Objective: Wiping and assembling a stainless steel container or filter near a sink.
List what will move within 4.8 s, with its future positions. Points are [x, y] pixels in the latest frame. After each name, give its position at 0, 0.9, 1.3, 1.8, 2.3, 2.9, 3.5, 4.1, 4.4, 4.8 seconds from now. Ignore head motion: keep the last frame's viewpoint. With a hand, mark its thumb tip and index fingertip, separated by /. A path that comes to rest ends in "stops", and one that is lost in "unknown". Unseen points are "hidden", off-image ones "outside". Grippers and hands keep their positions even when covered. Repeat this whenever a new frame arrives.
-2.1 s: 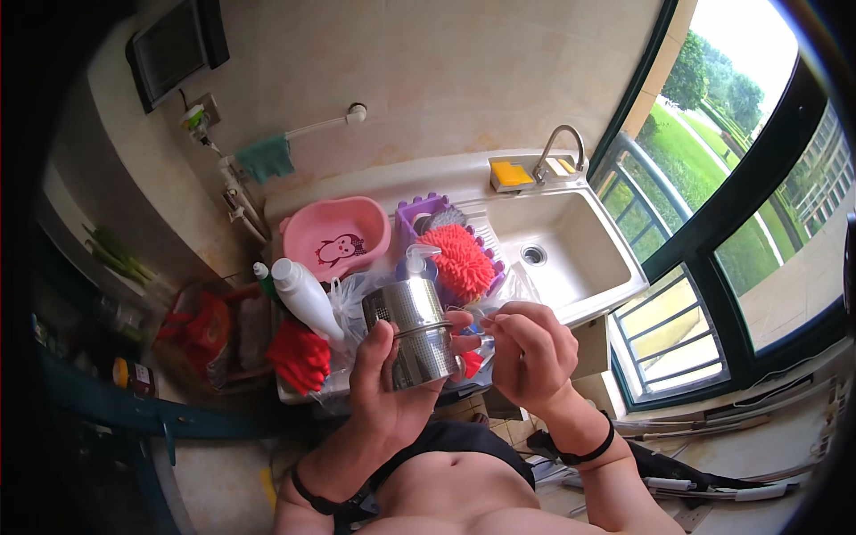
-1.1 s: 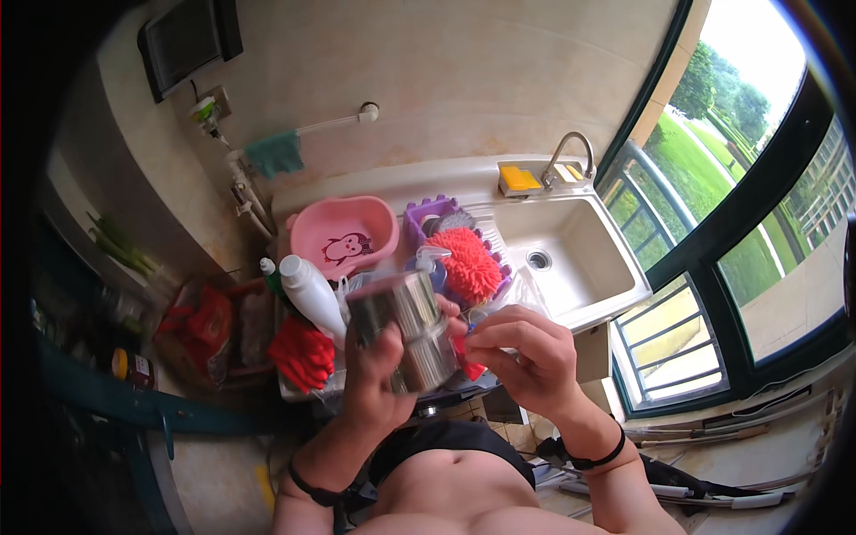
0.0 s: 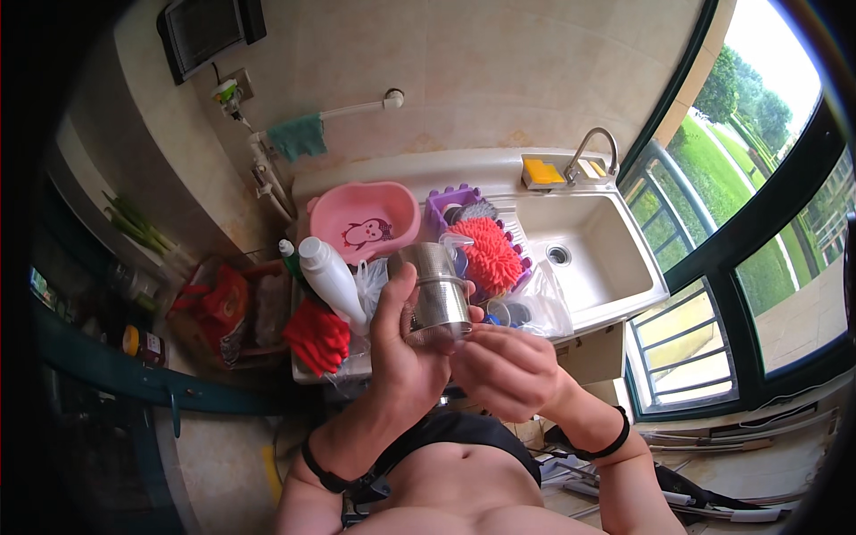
stainless steel mesh infuser: [431, 290] [433, 314] [431, 318] [434, 303] [425, 315] [418, 307] [411, 316] [410, 308] [411, 311] [413, 321]
left hand: [395, 264]/[445, 269] [393, 308]/[449, 239] [395, 323]/[448, 249] [375, 272]/[450, 274] [375, 296]/[444, 285] [357, 284]/[433, 265] [367, 335]/[407, 269] [375, 293]/[433, 270] [372, 298]/[438, 270] [391, 335]/[429, 254]
right hand: [467, 360]/[464, 360] [483, 329]/[479, 329] [476, 335]/[475, 335] [479, 322]/[477, 339] [479, 327]/[476, 339] [478, 358]/[471, 349] [467, 331]/[465, 338] [465, 342]/[464, 342] [468, 346]/[460, 336] [477, 340]/[477, 327]

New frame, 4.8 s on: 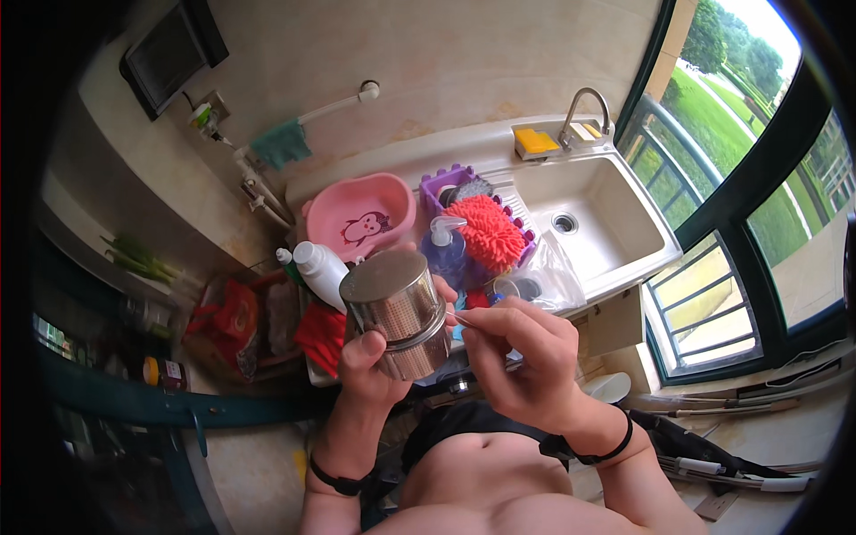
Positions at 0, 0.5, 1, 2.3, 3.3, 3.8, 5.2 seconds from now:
stainless steel mesh infuser: [399, 314] [411, 310] [410, 294] [425, 358] [394, 388] [390, 342] [416, 333]
small light blue cloth: [456, 330] [456, 330] [456, 330] [456, 330] [454, 314] [441, 320] [456, 380]
left hand: [373, 333]/[412, 242] [380, 320]/[424, 233] [355, 273]/[427, 251] [303, 326]/[416, 291] [366, 371]/[378, 366] [391, 350]/[395, 340] [433, 370]/[434, 349]
right hand: [470, 326]/[466, 312] [465, 336]/[467, 324] [466, 324]/[462, 333] [499, 289]/[499, 317] [469, 322]/[468, 304] [464, 294]/[467, 297] [463, 353]/[453, 350]

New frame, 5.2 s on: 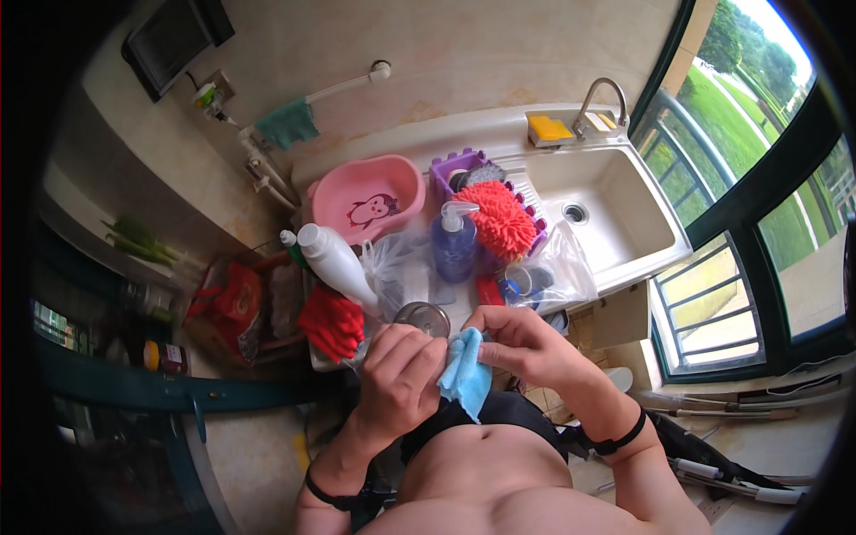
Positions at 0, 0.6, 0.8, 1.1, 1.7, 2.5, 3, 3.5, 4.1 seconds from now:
stainless steel mesh infuser: [424, 322] [424, 330] [428, 332] [422, 339] [414, 345] [429, 405] [437, 385] [441, 395] [447, 415]
small light blue cloth: [464, 373] [459, 364] [469, 376] [465, 381] [446, 355] [467, 394] [478, 365] [484, 354] [456, 377]
left hand: [440, 362]/[442, 340] [436, 353]/[436, 341] [443, 359]/[444, 345] [439, 363]/[441, 348] [435, 358]/[435, 356] [429, 361]/[430, 362] [431, 359]/[430, 359] [436, 361]/[435, 361] [438, 371]/[437, 376]
right hand: [473, 346]/[463, 342] [470, 350]/[467, 334] [472, 360]/[460, 348] [472, 366]/[468, 356] [462, 349]/[457, 339] [465, 376]/[466, 362] [476, 328]/[465, 336] [482, 313]/[467, 321] [464, 372]/[461, 353]

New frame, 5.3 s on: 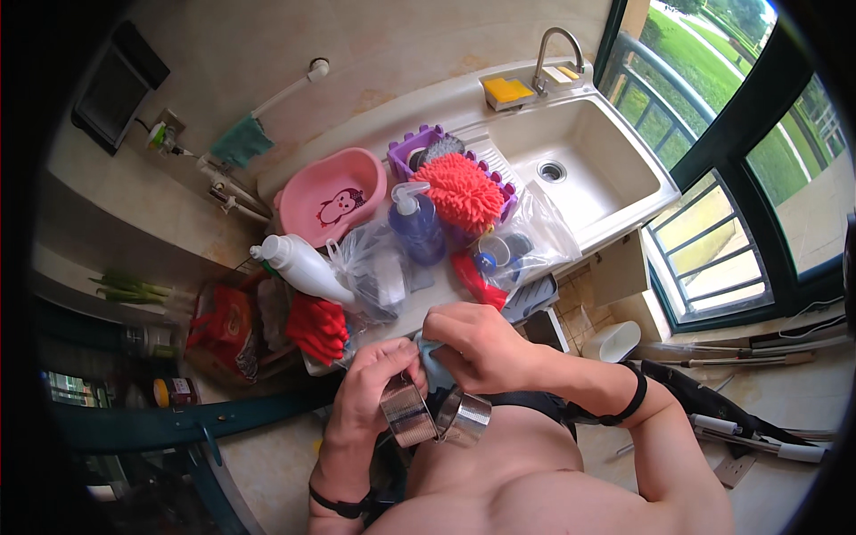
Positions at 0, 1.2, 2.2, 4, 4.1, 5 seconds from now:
stainless steel mesh infuser: [435, 415] [437, 407] [396, 422] [415, 383] [415, 383] [398, 362]
small light blue cloth: [432, 361] [422, 337] [445, 334] [424, 285] stops
left hand: [408, 340]/[412, 372] [407, 328]/[411, 361] [360, 340]/[371, 384] [395, 348]/[410, 359] [397, 350]/[411, 362] [425, 384]/[416, 377]
right hand: [440, 351]/[439, 338] [435, 342]/[431, 325] [460, 321]/[450, 319] [411, 295]/[411, 326] [406, 308]/[410, 331] [439, 361]/[436, 356]

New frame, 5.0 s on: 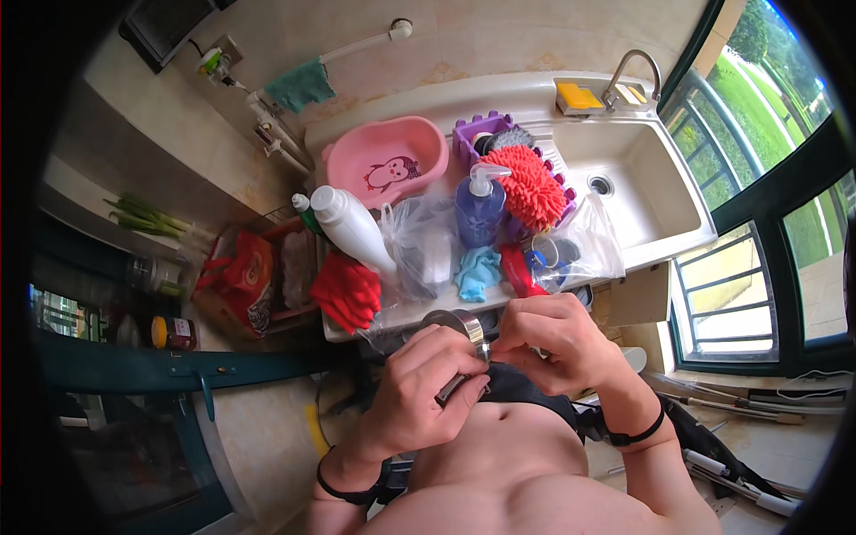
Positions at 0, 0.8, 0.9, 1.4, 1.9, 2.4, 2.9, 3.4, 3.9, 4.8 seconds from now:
stainless steel mesh infuser: [460, 348] [458, 344] [472, 351] [467, 343] [478, 354] [482, 387] [481, 377] [478, 366] [491, 385] [471, 332]
left hand: [482, 375]/[478, 367] [485, 384]/[481, 376] [491, 391]/[487, 380] [493, 382]/[494, 377] [486, 378]/[493, 366] [480, 368]/[493, 362] [481, 369]/[484, 370] [484, 373]/[486, 369] [472, 371]/[482, 374] [465, 343]/[468, 289]
right hand: [502, 354]/[505, 349] [504, 357]/[511, 353] [506, 362]/[511, 357] [506, 345]/[509, 352] [516, 331]/[512, 335] [500, 343]/[504, 340] [498, 334]/[502, 338] [501, 349]/[507, 347] [532, 302]/[507, 313] [517, 276]/[516, 290]

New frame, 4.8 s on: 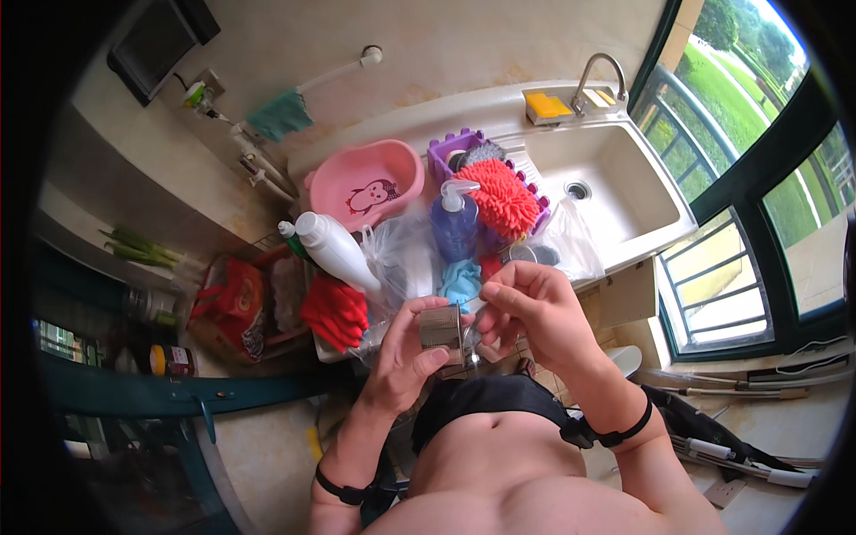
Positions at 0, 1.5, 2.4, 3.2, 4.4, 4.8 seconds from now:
stainless steel mesh infuser: [448, 338] [402, 303] [402, 304] [402, 303] [392, 297] [393, 292]
left hand: [443, 350]/[443, 300] [372, 315]/[403, 266] [348, 304]/[412, 261] [359, 314]/[405, 259] [381, 304]/[388, 254] [394, 299]/[386, 248]
right hand: [485, 282]/[486, 296] [448, 348]/[452, 341] [446, 357]/[449, 347] [456, 345]/[462, 338] [452, 337]/[455, 330] [471, 323]/[475, 317]

